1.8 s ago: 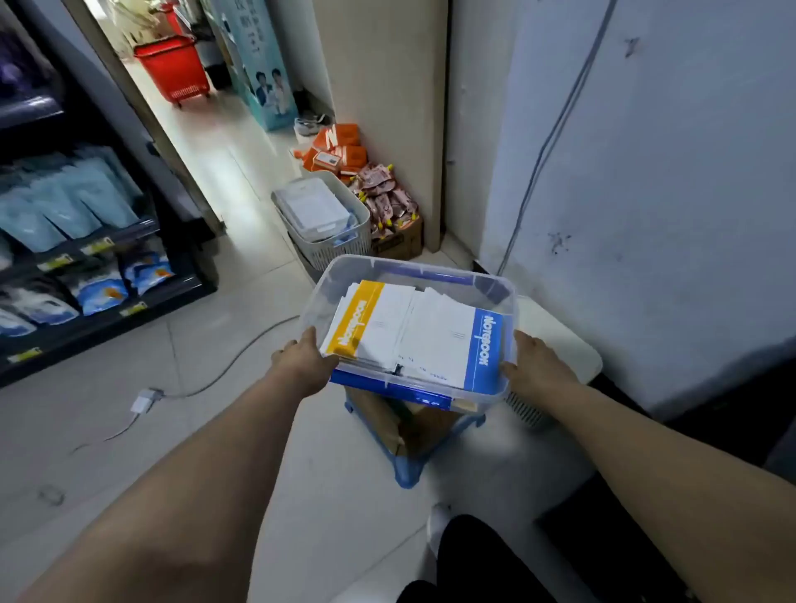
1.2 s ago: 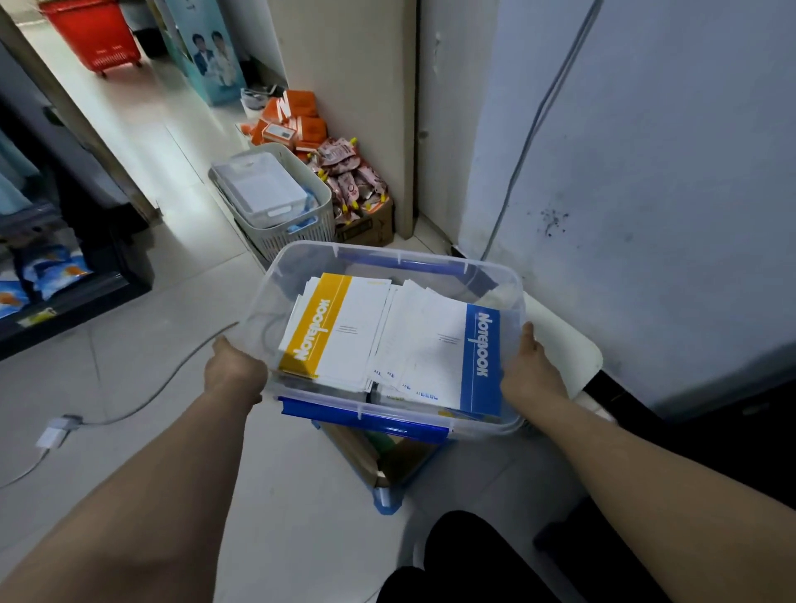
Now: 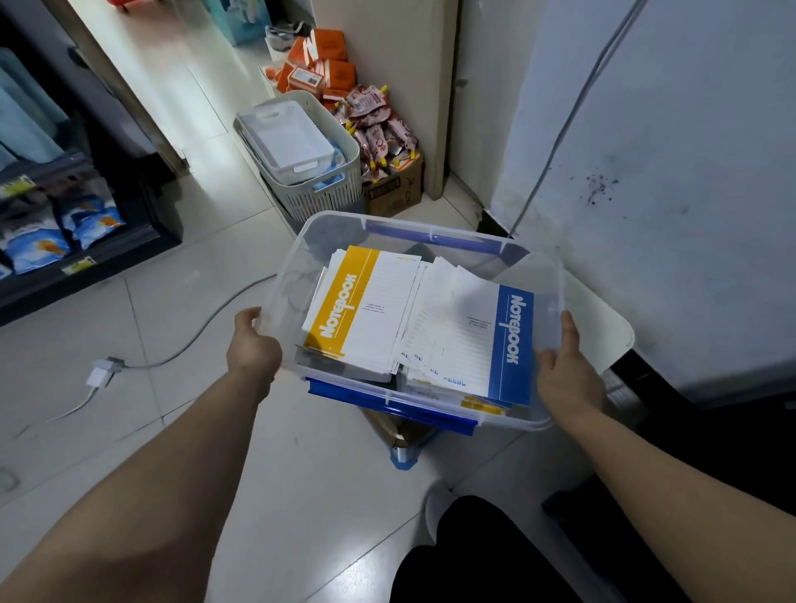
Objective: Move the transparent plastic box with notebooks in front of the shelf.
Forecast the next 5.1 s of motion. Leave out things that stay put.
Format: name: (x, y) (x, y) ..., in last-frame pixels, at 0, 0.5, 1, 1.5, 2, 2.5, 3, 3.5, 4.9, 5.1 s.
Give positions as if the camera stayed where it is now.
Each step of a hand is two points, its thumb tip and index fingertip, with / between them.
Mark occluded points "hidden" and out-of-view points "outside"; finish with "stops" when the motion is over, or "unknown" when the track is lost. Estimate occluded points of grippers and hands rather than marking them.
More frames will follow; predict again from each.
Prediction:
transparent plastic box: (413, 320) (418, 322) (389, 366) outside hidden hidden hidden hidden hidden hidden
blue and white notebook stack: (478, 336) (478, 337) (469, 364) (347, 533) outside hidden hidden hidden hidden hidden
yellow and white notebook stack: (363, 308) (365, 307) (308, 362) outside hidden hidden hidden hidden hidden hidden
left hand: (264, 348)/(258, 312) (298, 296)/(274, 266) (223, 361)/(171, 340) outside unknown
right hand: (543, 348)/(567, 312) (532, 328)/(564, 294) (514, 340)/(558, 288) (376, 478)/(382, 357) outside unknown

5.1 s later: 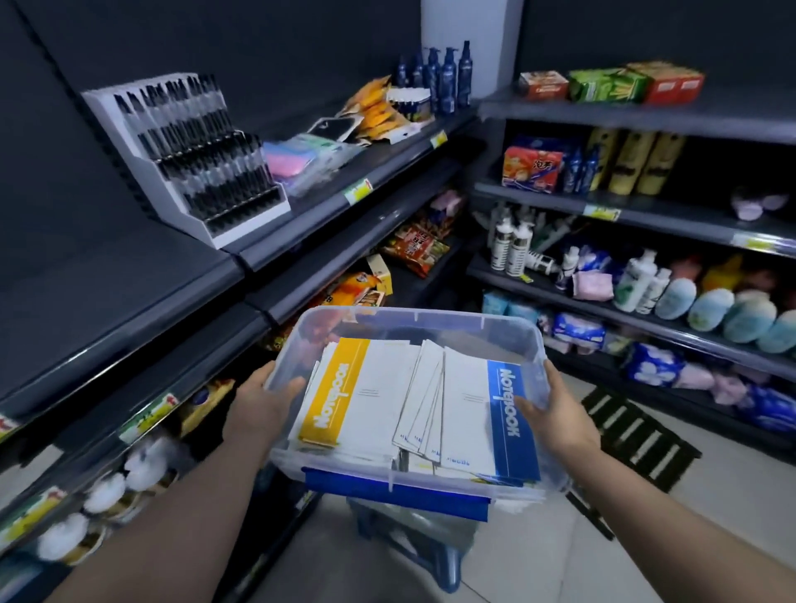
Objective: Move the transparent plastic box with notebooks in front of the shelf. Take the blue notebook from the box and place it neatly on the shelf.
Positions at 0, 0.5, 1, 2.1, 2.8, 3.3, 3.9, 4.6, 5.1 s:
transparent plastic box: (414, 407) (404, 397) stops
blue and white notebook stack: (483, 416) (461, 404) (456, 405) (474, 410) (443, 391) (368, 379) (353, 378) (296, 341) outside
blue and white notebook stack: hidden hidden hidden hidden hidden (446, 405) (431, 404) (399, 354) (168, 386)
left hand: (300, 380)/(277, 366) (306, 376)/(293, 358) (322, 376)/(314, 348) (456, 414)/(432, 396) (415, 384)/(417, 361) (344, 374)/(347, 350) (332, 371)/(339, 346) (267, 345)/(264, 316) outside
right hand: (515, 393)/(549, 358) (498, 395)/(527, 368) (469, 396)/(495, 363) (505, 401)/(513, 362) (492, 393)/(492, 360) (457, 421)/(488, 402) (441, 394)/(466, 392) (422, 351)/(436, 310) (207, 368)/(197, 316)

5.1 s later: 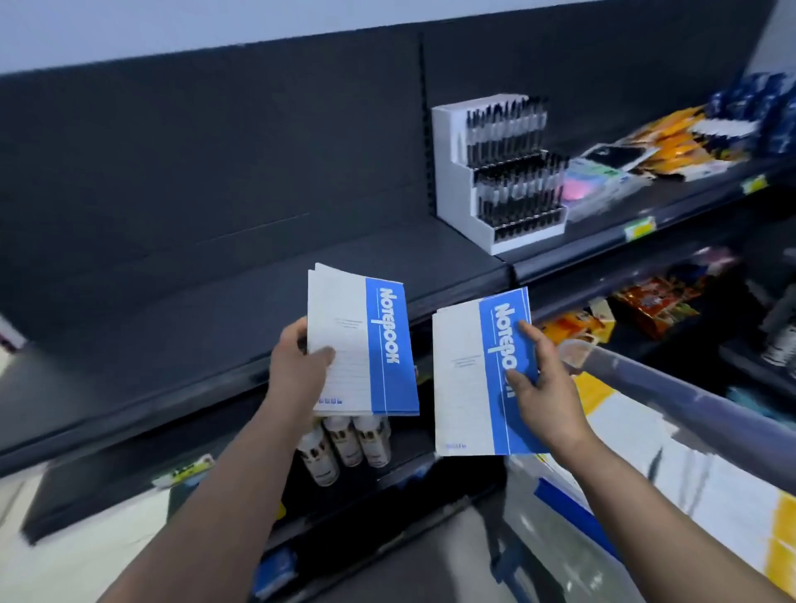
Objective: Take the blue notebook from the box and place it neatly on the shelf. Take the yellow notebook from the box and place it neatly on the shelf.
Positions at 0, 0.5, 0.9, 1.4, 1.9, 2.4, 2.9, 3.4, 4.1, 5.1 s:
blue and white notebook stack: (361, 342) (330, 277) (179, 306) outside outside hidden hidden hidden hidden hidden
blue and white notebook stack: (488, 375) (438, 303) (303, 303) (139, 342) (88, 369) (59, 400) (58, 383) stops
left hand: (326, 349)/(316, 319) (300, 281)/(292, 260) (143, 319)/(135, 297) outside outside outside (71, 354)/(92, 336) (382, 372)/(397, 358) (571, 418)/(589, 413) (699, 502)/(688, 487)
right hand: (510, 371)/(517, 321) (452, 296)/(463, 256) (312, 288)/(315, 249) (130, 325)/(135, 284) (71, 354)/(80, 314) (43, 386)/(52, 361) (147, 363)/(160, 334) (459, 427)/(476, 402) (721, 538)/(738, 523) outside

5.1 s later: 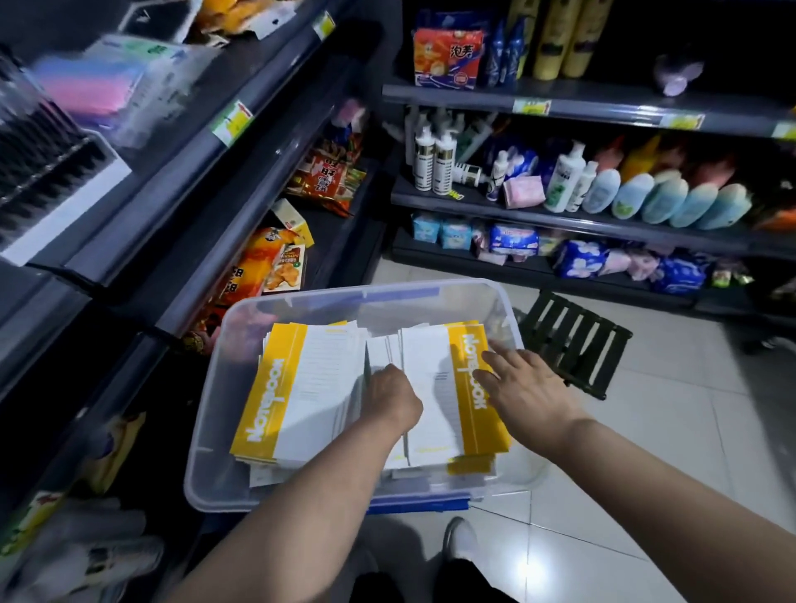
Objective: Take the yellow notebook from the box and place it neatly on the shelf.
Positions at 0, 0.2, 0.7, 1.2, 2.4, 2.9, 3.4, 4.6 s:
yellow and white notebook stack: (450, 393) (455, 392) (444, 381) (328, 395) (285, 353) outside hidden outside
yellow and white notebook stack: hidden hidden hidden (426, 402) (423, 354) outside hidden hidden
left hand: (400, 393)/(392, 380) (418, 391)/(404, 388) (412, 367)/(401, 353) (288, 386)/(276, 363) (242, 351)/(217, 299) outside unknown
right hand: (491, 389)/(472, 361) (495, 389)/(478, 363) (494, 388)/(472, 357) (447, 419)/(463, 368) (441, 339)/(434, 279) (85, 400)/(1, 300) outside outside

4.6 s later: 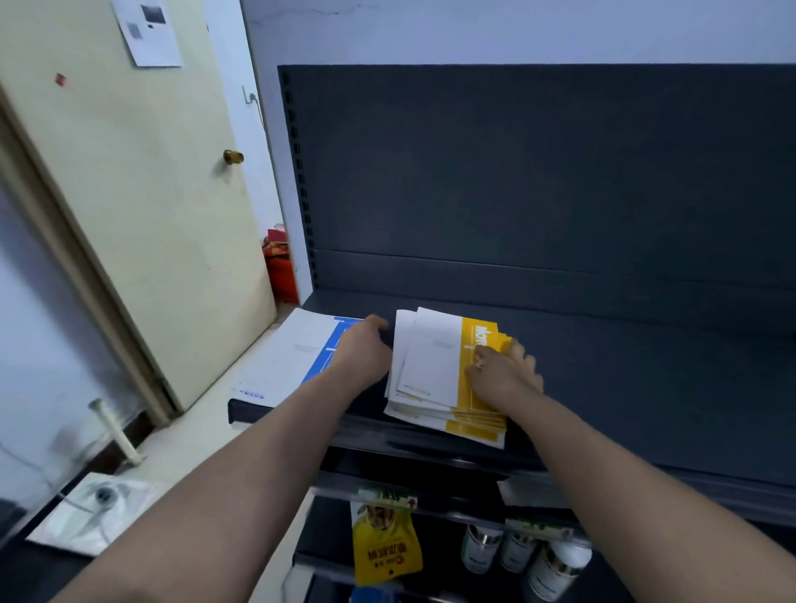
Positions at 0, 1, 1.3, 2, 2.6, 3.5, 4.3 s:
yellow and white notebook stack: (448, 367) (497, 427) stops
left hand: (373, 345)/(380, 320) outside outside outside outside outside outside
right hand: (475, 363)/(478, 349) outside outside outside outside outside outside

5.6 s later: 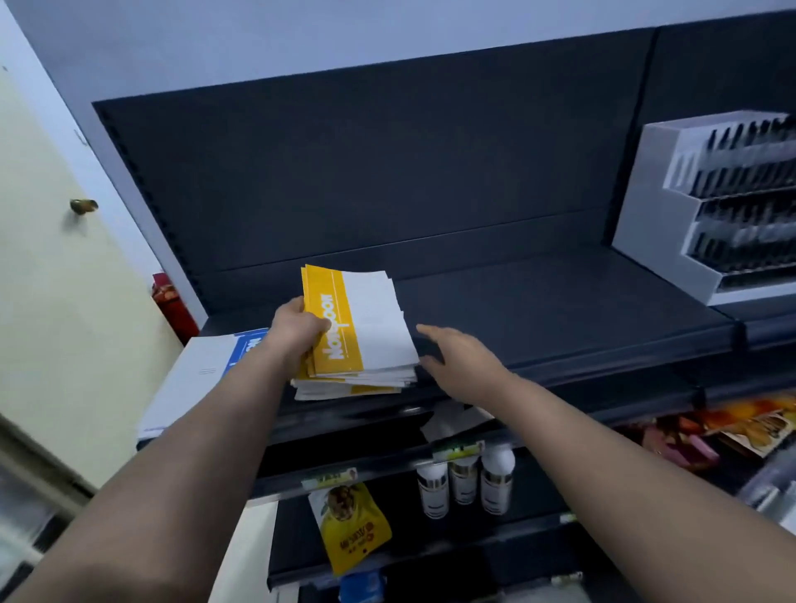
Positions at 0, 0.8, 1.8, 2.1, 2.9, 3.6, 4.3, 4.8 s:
yellow and white notebook stack: (354, 323) (379, 355) stops
yellow and white notebook stack: outside outside outside outside outside outside outside (620, 318)
yellow and white notebook stack: hidden hidden hidden outside outside outside (663, 325) (434, 286)
left hand: (327, 323)/(328, 309) (547, 341)/(562, 327) (794, 567)/(777, 540) outside outside/(776, 529) outside (636, 305)/(627, 258) (399, 274)/(395, 245)
right hand: (425, 355)/(416, 322) (642, 436)/(626, 406) outside outside outside outside outside (615, 319)/(627, 255)

